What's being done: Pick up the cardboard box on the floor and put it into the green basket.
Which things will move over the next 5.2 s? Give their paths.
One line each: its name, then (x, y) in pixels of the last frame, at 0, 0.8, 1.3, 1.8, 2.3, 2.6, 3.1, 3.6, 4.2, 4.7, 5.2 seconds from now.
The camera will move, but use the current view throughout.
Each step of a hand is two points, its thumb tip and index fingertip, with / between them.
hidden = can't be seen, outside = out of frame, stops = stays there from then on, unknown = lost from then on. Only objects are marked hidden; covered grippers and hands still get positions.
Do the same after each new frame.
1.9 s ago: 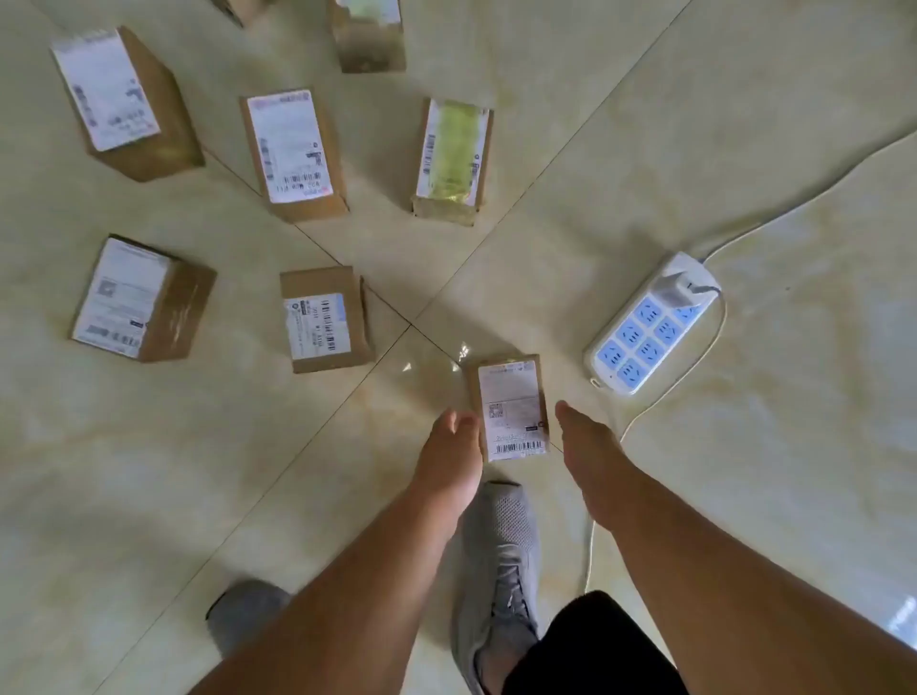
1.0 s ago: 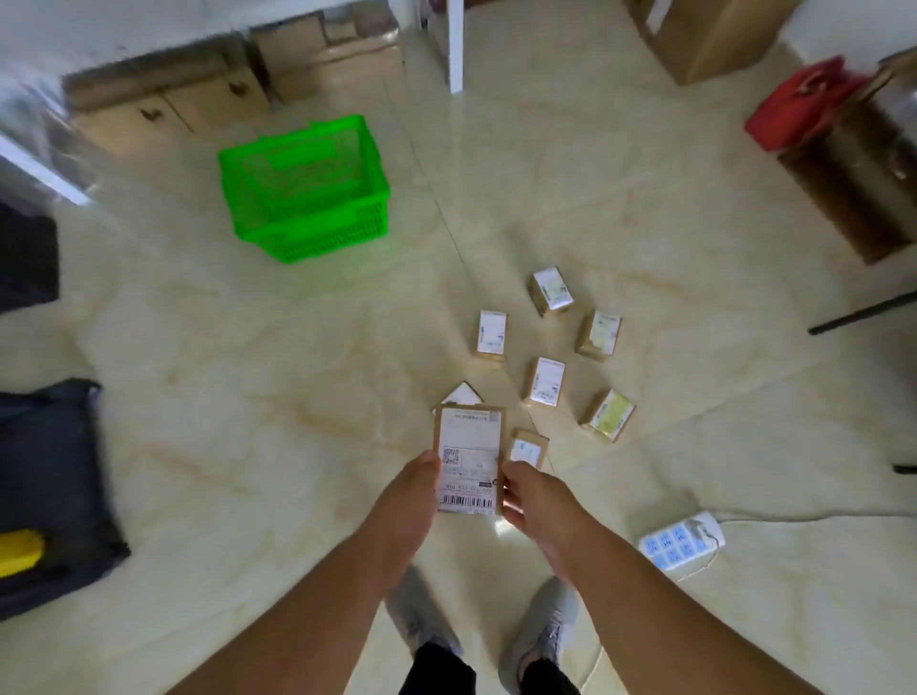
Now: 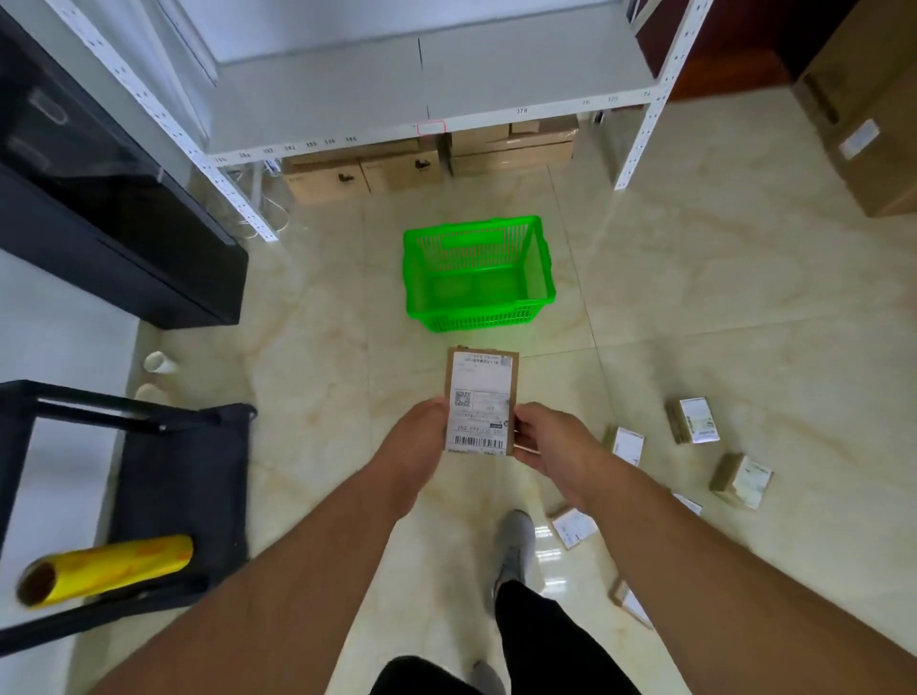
small cardboard box with white label: (480, 403) (430, 232) (454, 198) (458, 244) (456, 277) (454, 276) (446, 279) stops
left hand: (447, 403)/(484, 408) (401, 217)/(423, 235) (433, 186)/(442, 189) (443, 232)/(449, 235) (443, 268)/(446, 267) (442, 270)/(441, 267) (440, 271)/(441, 269) (478, 256)/(479, 252) (545, 360)/(546, 352) (617, 431)/(616, 420) (623, 465)/(629, 453)
right hand: (514, 411)/(491, 419) (443, 228)/(426, 228) (459, 196)/(447, 193) (461, 242)/(454, 242) (452, 272)/(448, 274) (446, 269)/(440, 276) (460, 268)/(452, 275) (533, 263)/(525, 269) (605, 426)/(592, 430) (694, 493)/(678, 502) (665, 553)/(654, 557)

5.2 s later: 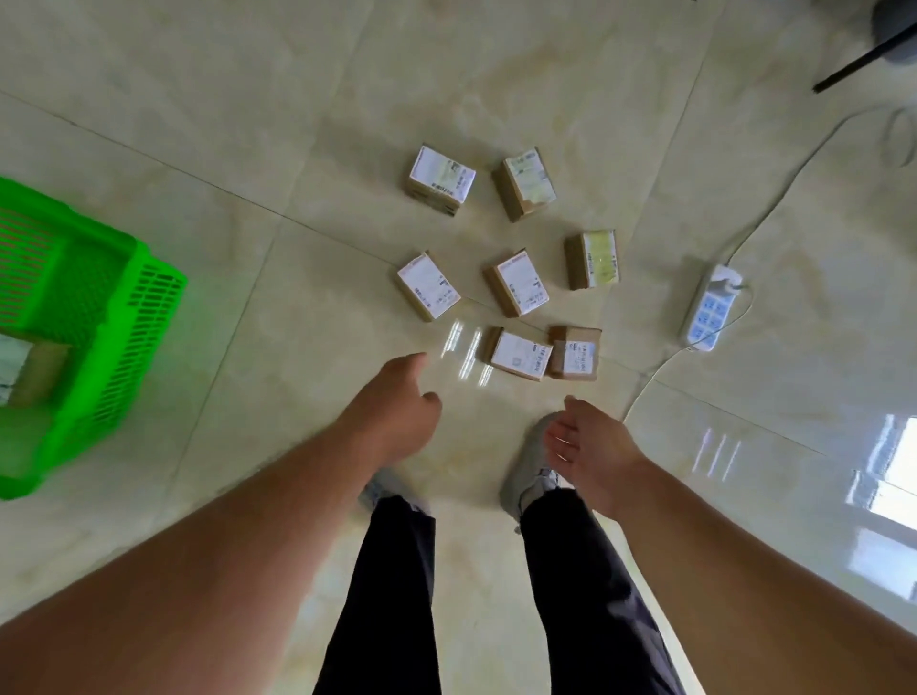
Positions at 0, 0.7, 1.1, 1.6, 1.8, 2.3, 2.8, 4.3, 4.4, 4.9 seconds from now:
small cardboard box with white label: (516, 354) (529, 357) (523, 369) (458, 352) (283, 379) outside outside (37, 312) stops
left hand: (431, 389)/(422, 348) (510, 351)/(514, 329) (502, 368)/(505, 370) (443, 403)/(462, 366) (253, 477)/(274, 409) outside outside (27, 312)/(8, 305) (26, 314)/(4, 312) outside
right hand: (558, 405)/(554, 417) (519, 378)/(512, 381) (523, 390)/(515, 388) (498, 371)/(461, 362) (337, 388)/(310, 399) outside outside outside outside outside

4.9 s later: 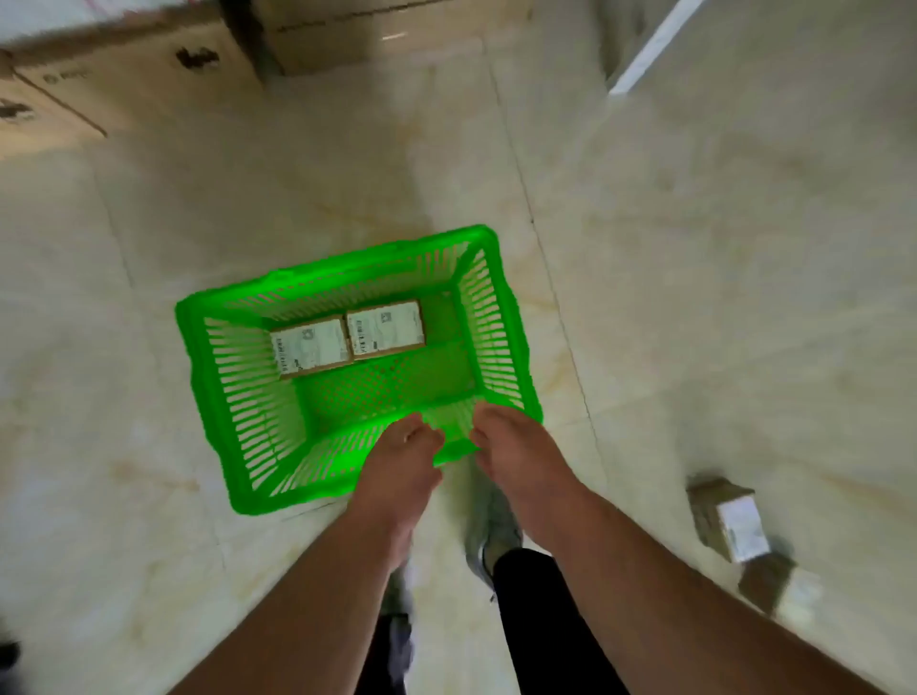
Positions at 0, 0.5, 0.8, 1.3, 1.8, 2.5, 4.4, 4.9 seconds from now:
small cardboard box with red-printed white label: (644, 588) (644, 588) (644, 588) (644, 588) (653, 604) (579, 606) (337, 409) (336, 413)
left hand: (444, 435)/(441, 417) (590, 681)/(564, 622) outside/(625, 657) (662, 638)/(629, 604) (655, 637)/(660, 623) (567, 656)/(601, 642) (302, 424)/(315, 397) (379, 455)/(380, 431)
right hand: (477, 408)/(453, 420) outside outside (697, 657)/(686, 639) (684, 635)/(666, 628) (645, 662)/(607, 651) (312, 420)/(314, 417) (497, 484)/(490, 488)

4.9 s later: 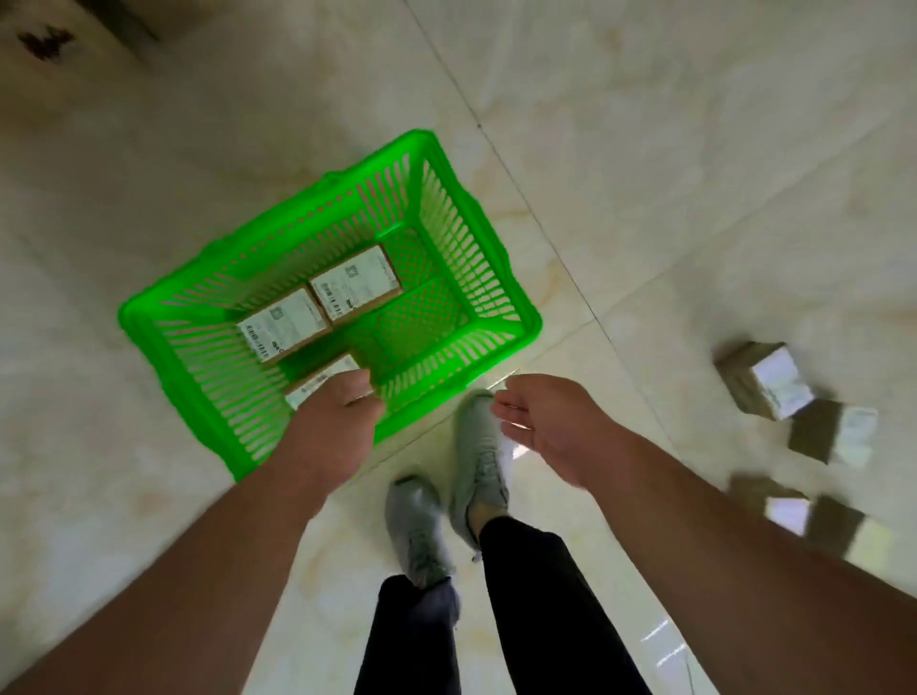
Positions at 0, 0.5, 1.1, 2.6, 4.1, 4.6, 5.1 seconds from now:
small cardboard box with red-printed white label: (774, 507) (774, 507) (774, 507) (754, 508) (401, 327) (386, 329) (385, 333)
left hand: (373, 401)/(370, 379) (571, 543)/(562, 511) (767, 612)/(739, 571) (745, 520)/(768, 514) (364, 337)/(383, 325) (365, 319)/(383, 309) (354, 347)/(367, 341)
right hand: (507, 397)/(503, 405) (690, 579)/(666, 573) (836, 636)/(808, 632) (780, 527)/(747, 505) (393, 353)/(388, 360) (388, 340)/(383, 334) (391, 338)/(389, 341)

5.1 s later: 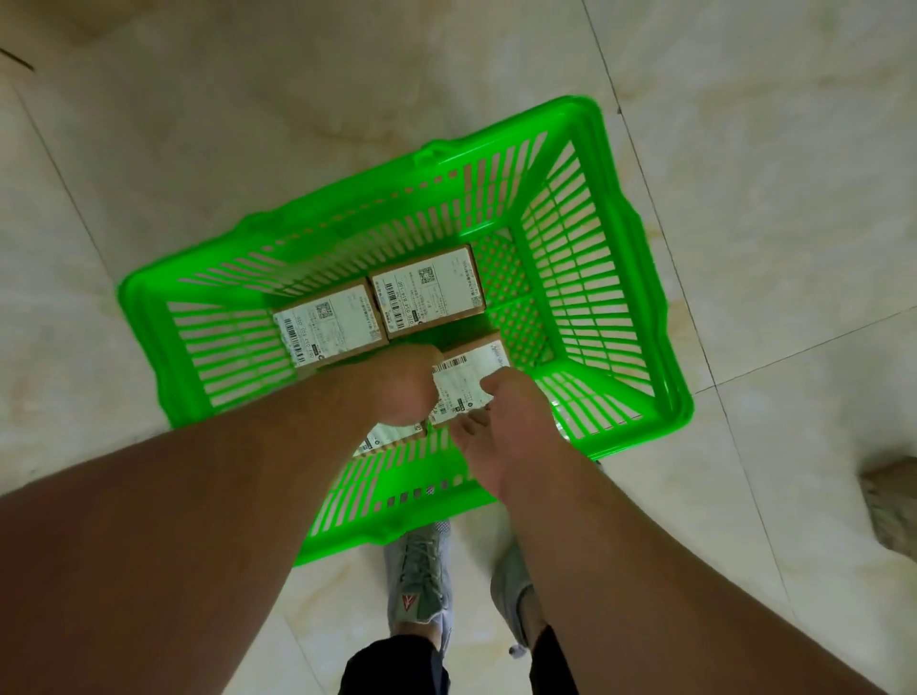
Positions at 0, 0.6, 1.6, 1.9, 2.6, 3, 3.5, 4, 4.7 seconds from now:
brown cardboard box with small blue-white label: outside outside outside outside outside outside outside outside (731, 539)
left hand: (418, 382)/(434, 373) (606, 500)/(592, 434) outside outside outside outside outside outside (688, 654)/(696, 549)
right hand: (474, 387)/(466, 385) (719, 554)/(688, 539) outside outside outside outside outside outside (854, 614)/(744, 523)

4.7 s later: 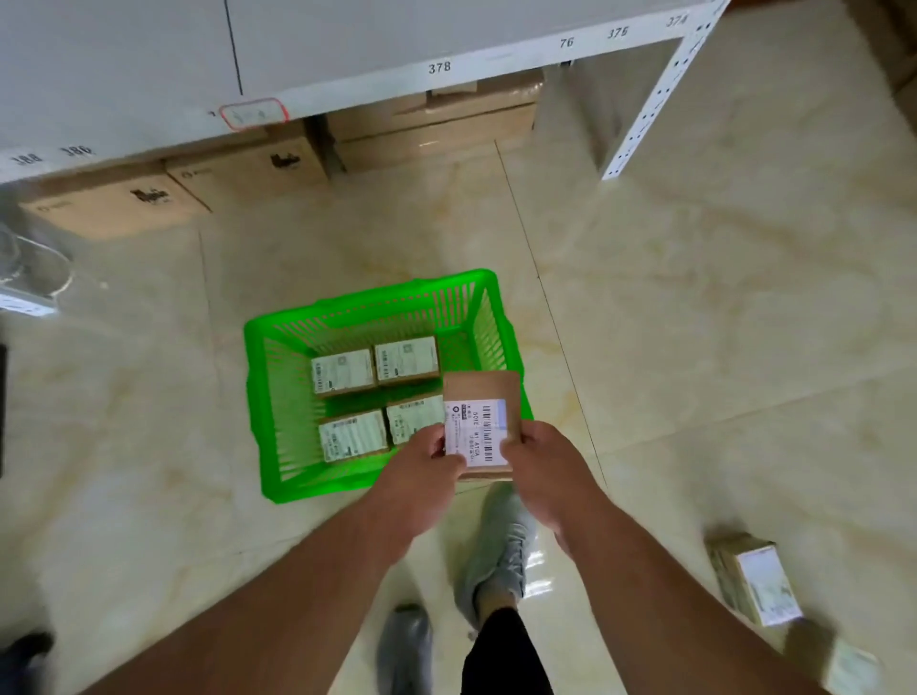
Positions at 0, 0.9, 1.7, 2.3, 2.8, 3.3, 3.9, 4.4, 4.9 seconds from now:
brown cardboard box with small blue-white label: (481, 423) (453, 341) (456, 344) (452, 349) (447, 328) (447, 332) (460, 354) stops
left hand: (460, 462)/(476, 435) (443, 364)/(450, 354) (448, 398)/(446, 377) (436, 392)/(438, 370) (427, 379)/(419, 362) (435, 379)/(426, 361) (452, 421)/(452, 414) (497, 468)/(494, 451) (658, 651)/(640, 616)
right hand: (509, 440)/(495, 426) (461, 355)/(462, 355) (465, 370)/(461, 359) (445, 377)/(447, 370) (437, 338)/(444, 315) (428, 348)/(449, 308) (462, 400)/(466, 394) (540, 495)/(538, 487) outside

